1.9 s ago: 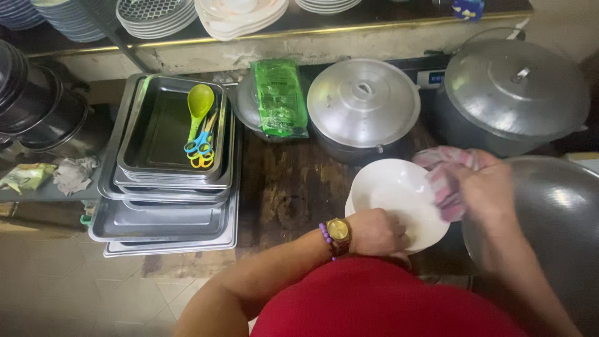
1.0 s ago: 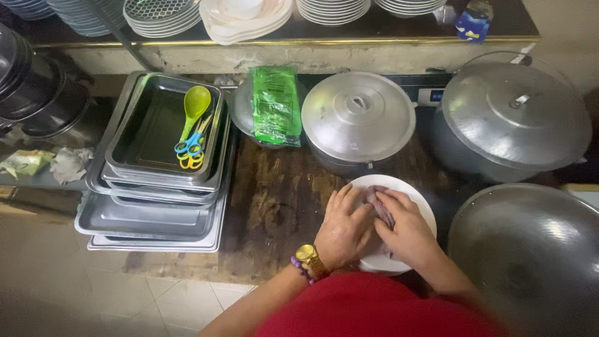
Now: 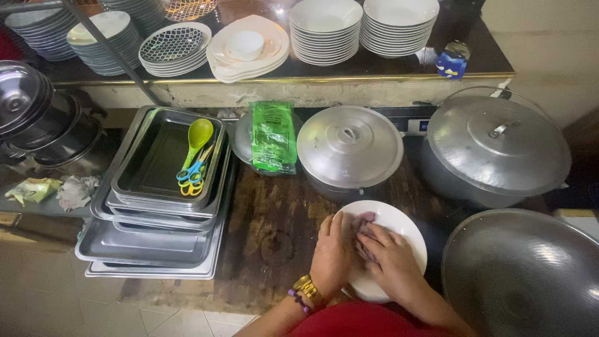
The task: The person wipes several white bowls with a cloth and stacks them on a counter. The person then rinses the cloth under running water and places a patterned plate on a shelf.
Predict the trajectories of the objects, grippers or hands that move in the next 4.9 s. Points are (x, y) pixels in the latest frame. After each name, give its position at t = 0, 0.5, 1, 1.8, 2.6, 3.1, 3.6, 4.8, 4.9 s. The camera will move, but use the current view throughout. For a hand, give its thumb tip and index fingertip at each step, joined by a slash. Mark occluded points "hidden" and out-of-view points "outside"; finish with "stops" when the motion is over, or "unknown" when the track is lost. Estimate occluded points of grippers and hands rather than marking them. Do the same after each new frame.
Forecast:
pink striped cloth: (365, 234) (364, 233) (363, 226) (241, 228) (152, 212) (110, 208) (132, 210) outside outside
left hand: (349, 245)/(338, 211) (342, 243)/(333, 211) (356, 229)/(347, 200) (254, 231)/(255, 223) (177, 223)/(179, 221) (127, 223)/(124, 223) (159, 224)/(155, 227) outside outside
right hand: (371, 264)/(359, 233) (375, 248)/(370, 229) (369, 235)/(361, 213) (258, 232)/(245, 214) (164, 233)/(127, 200) (116, 204)/(103, 185) (112, 209)/(104, 201) outside outside

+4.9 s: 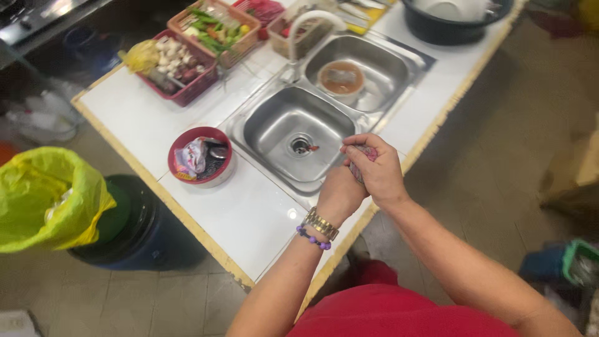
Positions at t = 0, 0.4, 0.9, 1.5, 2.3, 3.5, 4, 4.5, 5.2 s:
pink striped cloth: (361, 161) (338, 115) (326, 72) (310, 109) (305, 107) (308, 117) (313, 94) (314, 108) (303, 126)
left hand: (371, 185)/(360, 180) (336, 135)/(329, 130) (333, 100)/(341, 103) (328, 126)/(324, 126) (319, 120)/(320, 125) (320, 127)/(307, 131) (326, 119)/(325, 128) (330, 125)/(323, 129) (321, 143)/(309, 147)
right hand: (348, 149)/(345, 143) (329, 118)/(327, 115) (333, 55)/(294, 66) (295, 108)/(291, 115) (300, 94)/(286, 115) (306, 115)/(301, 118) (310, 84)/(288, 96) (296, 110)/(285, 113) (299, 124)/(294, 129)

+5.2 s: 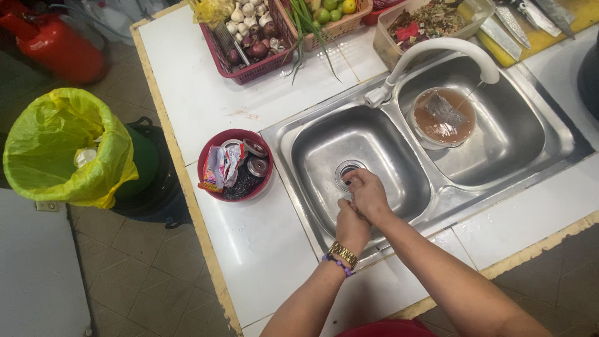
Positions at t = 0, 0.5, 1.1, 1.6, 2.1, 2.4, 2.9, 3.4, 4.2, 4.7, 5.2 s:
pink striped cloth: (355, 192) (355, 196) (379, 208) (445, 225) (493, 231) (485, 222) (486, 235) (476, 221) stops
white faucet handle: (376, 96) (376, 96) (376, 96) (376, 96) (376, 96) (376, 96) (376, 96) (371, 103) (368, 106) (369, 100) (371, 100)
left hand: (369, 211)/(352, 206) (361, 209)/(347, 207) (389, 219)/(374, 201) (464, 226)/(438, 214) (510, 222)/(481, 217) (498, 231)/(476, 204) (422, 157)/(417, 162) (358, 108)/(359, 118) (359, 111)/(353, 113) (362, 108)/(353, 105) (364, 109)/(356, 104)
right hand: (352, 178)/(344, 181) (356, 179)/(351, 181) (380, 185)/(373, 187) (428, 199)/(426, 200) (469, 204)/(460, 201) (466, 204)/(459, 202) (465, 216)/(456, 213) (446, 163)/(440, 161) (489, 78)/(492, 59) (489, 78)/(490, 59) (491, 73)/(492, 54)

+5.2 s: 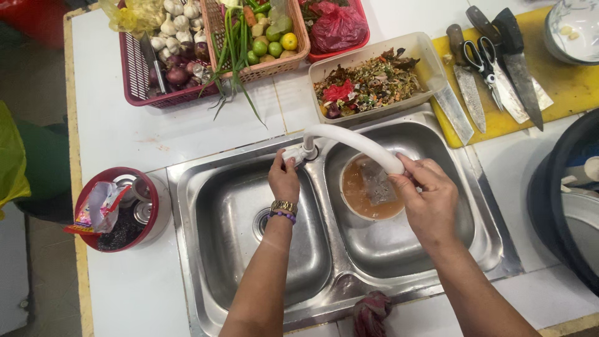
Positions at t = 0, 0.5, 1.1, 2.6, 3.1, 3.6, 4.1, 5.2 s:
left hand: (292, 158)/(287, 149) (293, 156)/(288, 150) (293, 151)/(289, 154) (294, 157)/(288, 148) (294, 157)/(287, 148) (322, 174)/(284, 162) (354, 223)/(337, 202) (481, 303)/(471, 284)
right hand: (391, 177)/(398, 153) (395, 181)/(400, 156) (396, 182)/(403, 159) (395, 180)/(400, 158) (392, 178)/(400, 155) (401, 213)/(413, 179) (378, 275)/(378, 250) (503, 310)/(490, 284)

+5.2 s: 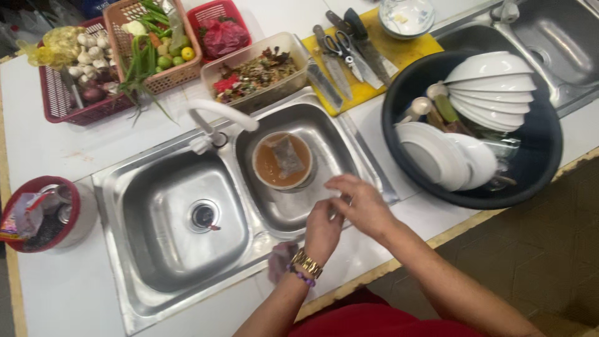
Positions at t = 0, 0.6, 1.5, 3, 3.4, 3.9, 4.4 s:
black and white patterned plate stack: (428, 154) (405, 149) (410, 149) (360, 193) (336, 198) (282, 221) (256, 220)
left hand: (341, 212)/(335, 202) (416, 161)/(397, 153) (393, 126)/(390, 140) (331, 193)/(332, 185) (277, 213)/(293, 204) (193, 257)/(227, 235) (172, 274)/(194, 250)
right hand: (335, 200)/(327, 186) (422, 165)/(440, 134) (446, 152)/(456, 139) (401, 175)/(392, 159) (365, 180)/(355, 163) (297, 202)/(288, 184) (259, 201)/(247, 185)

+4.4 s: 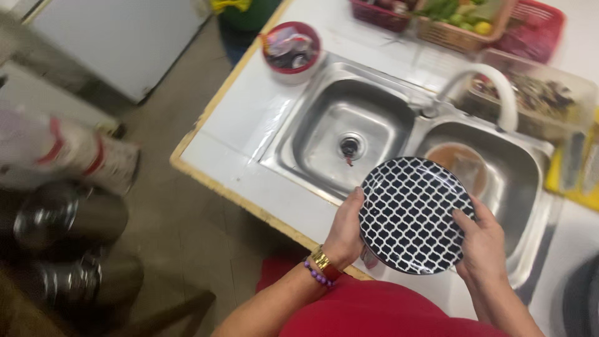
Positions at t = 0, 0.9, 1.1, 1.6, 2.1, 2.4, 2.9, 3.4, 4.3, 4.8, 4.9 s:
black and white patterned plate stack: (415, 215) (353, 202) (326, 215) (213, 290) outside outside outside outside outside outside outside
left hand: (356, 189)/(378, 190) (287, 210)/(307, 198) (258, 236)/(277, 218) outside/(165, 317) outside outside outside outside outside outside outside
right hand: (454, 212)/(455, 191) (383, 180)/(374, 163) (352, 188)/(342, 169) (229, 253)/(216, 235) outside/(60, 333) outside outside outside outside outside outside

